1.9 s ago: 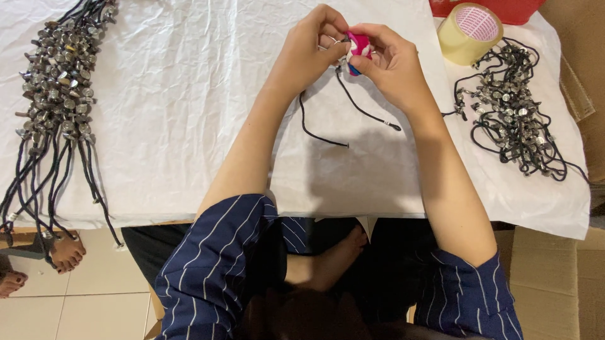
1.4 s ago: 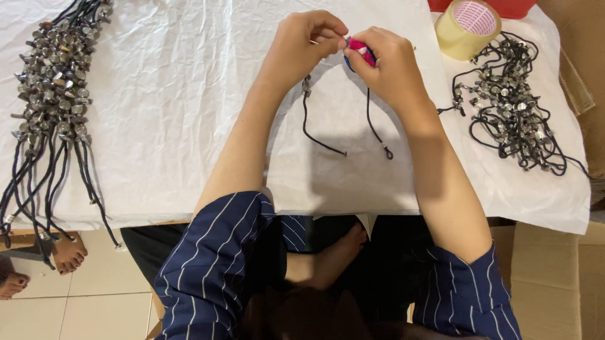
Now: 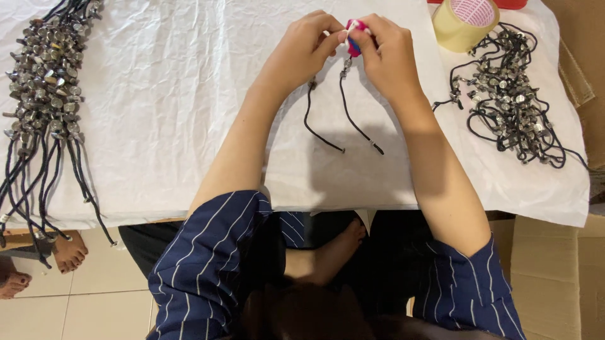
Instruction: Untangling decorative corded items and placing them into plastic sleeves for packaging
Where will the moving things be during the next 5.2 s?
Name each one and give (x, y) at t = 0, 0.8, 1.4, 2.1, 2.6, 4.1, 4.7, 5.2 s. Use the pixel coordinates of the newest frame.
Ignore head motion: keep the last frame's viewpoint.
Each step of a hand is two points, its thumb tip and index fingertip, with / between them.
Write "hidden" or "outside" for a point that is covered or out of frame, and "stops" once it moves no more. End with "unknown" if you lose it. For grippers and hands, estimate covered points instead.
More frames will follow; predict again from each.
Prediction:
small multicolored cloth: (355, 38) (354, 48) (395, 21) (349, 46) (356, 43) (380, 20) (363, 40) (364, 39)
black cord with metallic beads: (340, 40) (337, 35) (339, 33) (336, 29) (341, 30) (351, 37) (347, 37) (355, 32)
left hand: (345, 34)/(345, 45) (338, 33)/(341, 29) (337, 35)/(345, 20) (331, 30)/(344, 18) (344, 31)/(345, 25) (344, 39)/(351, 33) (340, 31)/(340, 35) (349, 34)/(347, 37)
right hand: (354, 28)/(356, 36) (345, 33)/(347, 49) outside/(384, 8) (337, 38)/(336, 40) (353, 23)/(352, 49) (398, 4)/(370, 12) (342, 44)/(349, 36) (363, 17)/(364, 43)

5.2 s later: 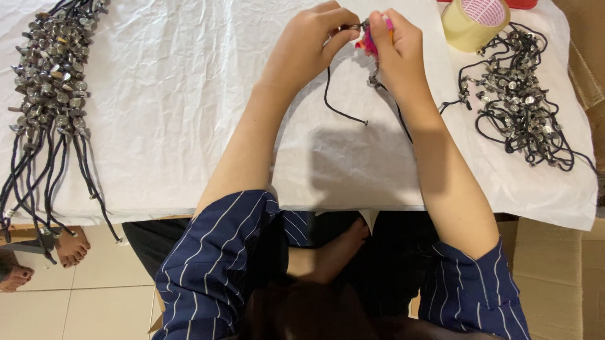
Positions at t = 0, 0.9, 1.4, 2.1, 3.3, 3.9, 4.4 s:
small multicolored cloth: (372, 36) (361, 48) (369, 53) (371, 23) (365, 28) (360, 43) (366, 33)
black cord with metallic beads: (364, 28) (345, 45) (362, 37) (349, 36) (343, 39) (345, 48) (358, 48)
left hand: (357, 31)/(356, 33) (346, 42)/(347, 41) (355, 43)/(356, 33) (345, 27)/(351, 26) (343, 19)/(347, 25) (341, 34)/(345, 24) (350, 20)/(361, 13)
right hand: (372, 13)/(372, 40) (348, 41)/(351, 55) (374, 14)/(367, 52) (363, 28)/outside (365, 20)/outside (349, 43)/(346, 38) (362, 21)/(371, 40)

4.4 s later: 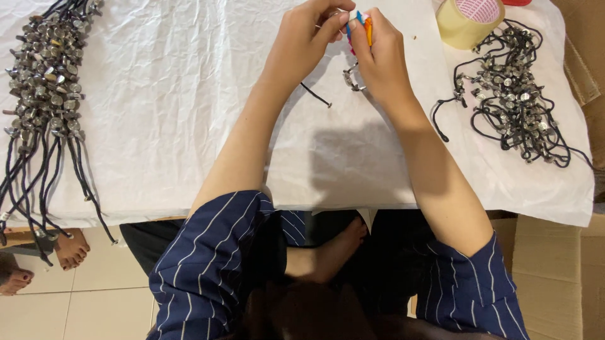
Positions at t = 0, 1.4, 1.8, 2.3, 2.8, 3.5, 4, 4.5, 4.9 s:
small multicolored cloth: (360, 30) (379, 24) (384, 21) (361, 23) (364, 31) (379, 24) (353, 36) (370, 33) (365, 38)
black cord with metallic beads: (352, 45) (361, 57) (364, 50) (345, 50) (350, 55) (348, 52) (338, 61) (352, 60) (353, 63)
left hand: (343, 18)/(354, 11) (354, 20)/(347, 17) (351, 24)/(359, 26) (344, 23)/(353, 11) (351, 24)/(351, 20) (353, 33)/(357, 19) (343, 27)/(339, 23) (336, 25)/(345, 20) (342, 27)/(348, 27)
right hand: (356, 19)/(365, 38) (365, 14)/(377, 35) outside/(386, 24) (352, 25)/outside (359, 23)/(359, 43) (373, 7)/(371, 4) (347, 42)/(349, 3) (358, 33)/(364, 22) (358, 38)/(360, 41)

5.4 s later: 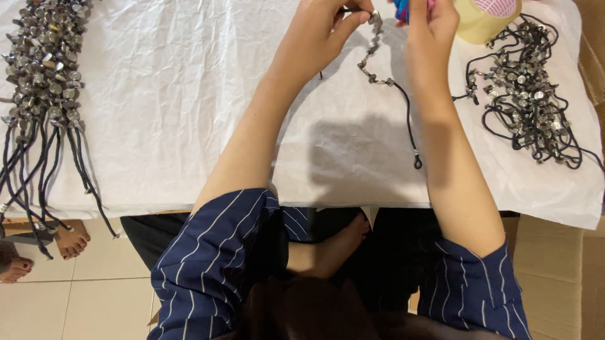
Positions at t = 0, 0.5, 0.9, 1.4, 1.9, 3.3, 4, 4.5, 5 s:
small multicolored cloth: (408, 9) (376, 29) (377, 30) (386, 26) (381, 27) (414, 15) (439, 13) (435, 17) (388, 12)
black cord with metallic beads: (370, 53) (354, 51) (348, 59) (359, 66) (361, 66) (368, 53) (330, 19) (303, 65) (334, 43)
left hand: (363, 13)/(369, 15) (365, 13)/(371, 12) (366, 11)/(355, 19) (371, 22)/(374, 27) (366, 7)/(361, 20) (389, 33)/(370, 27) (359, 8)/(360, 15) outside/(314, 4) (359, 5)/(359, 24)
right hand: outside/(400, 3) (367, 29)/(364, 16) (361, 27)/(366, 14) (387, 2)/(391, 32) (384, 4)/(378, 35) outside/(408, 1) outside outside/(430, 3) outside/(396, 2)

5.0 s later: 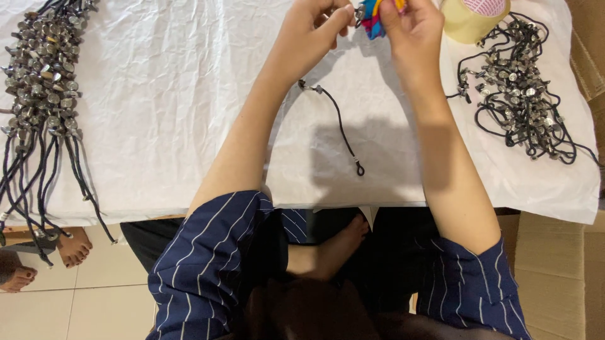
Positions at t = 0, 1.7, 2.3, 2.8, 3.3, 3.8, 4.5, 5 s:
small multicolored cloth: (378, 15) (436, 15) outside outside (255, 8) (186, 20) (385, 147) (417, 163)
black cord with metallic beads: (326, 47) (283, 36) (371, 3) (114, 8) outside hidden hidden hidden
left hand: (349, 10)/(349, 28) outside/(287, 6) (354, 51)/(346, 44) (78, 127)/(82, 101) (13, 174)/(9, 163) (36, 41)/(9, 12) (37, 16)/outside (40, 77)/(6, 30)
right hand: outside/(386, 6) outside outside unknown

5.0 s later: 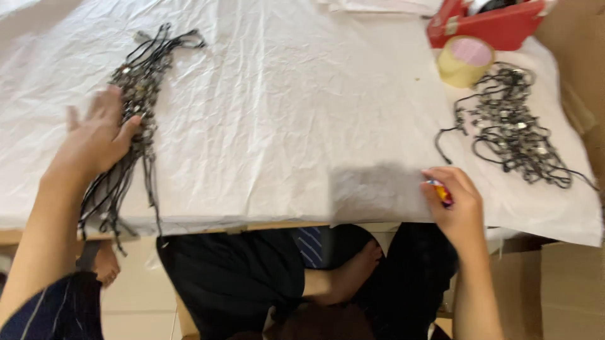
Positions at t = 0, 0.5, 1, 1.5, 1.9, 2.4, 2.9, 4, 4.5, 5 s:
small multicolored cloth: (441, 192) (433, 190) (478, 131) (478, 121) stops
left hand: (140, 119)/(121, 87) (167, 152)/(165, 126) (160, 156)/(163, 131) (307, 225)/(319, 199) (181, 190)/(172, 174) (157, 215)/(153, 199) (140, 196)/(127, 185) (151, 176)/(147, 178) (125, 174)/(118, 171) (142, 184)/(137, 177)
right hand: (425, 183)/(423, 175) (435, 188)/(435, 173) (493, 141)/(501, 122) outside (467, 233)/(458, 231) (193, 176)/(173, 165) (208, 164)/(179, 155) (190, 167)/(164, 148) (184, 168)/(170, 152) (163, 172)/(144, 151)

